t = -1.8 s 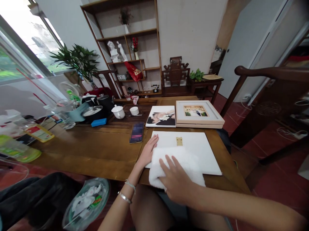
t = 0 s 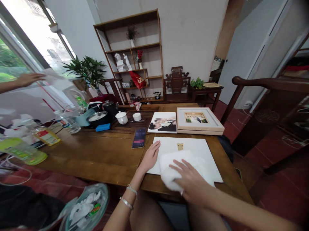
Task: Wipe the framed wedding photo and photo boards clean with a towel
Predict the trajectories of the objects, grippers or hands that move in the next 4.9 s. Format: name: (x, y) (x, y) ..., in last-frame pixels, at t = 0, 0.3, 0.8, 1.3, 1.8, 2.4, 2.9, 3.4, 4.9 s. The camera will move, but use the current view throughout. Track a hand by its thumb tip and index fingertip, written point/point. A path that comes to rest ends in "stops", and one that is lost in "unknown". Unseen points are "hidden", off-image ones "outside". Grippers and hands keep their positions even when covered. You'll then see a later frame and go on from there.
white folded towel: (186, 170) (180, 143) (181, 154) (198, 178) (209, 167) (204, 159) (204, 146) (212, 179) (187, 160)
right hand: (181, 191)/(172, 181) (179, 155)/(171, 148) (177, 168)/(173, 161) (201, 200)/(184, 190) (206, 181)/(193, 172) (208, 173)/(194, 167) (192, 153)/(192, 147) (205, 191)/(203, 186) (188, 173)/(177, 167)

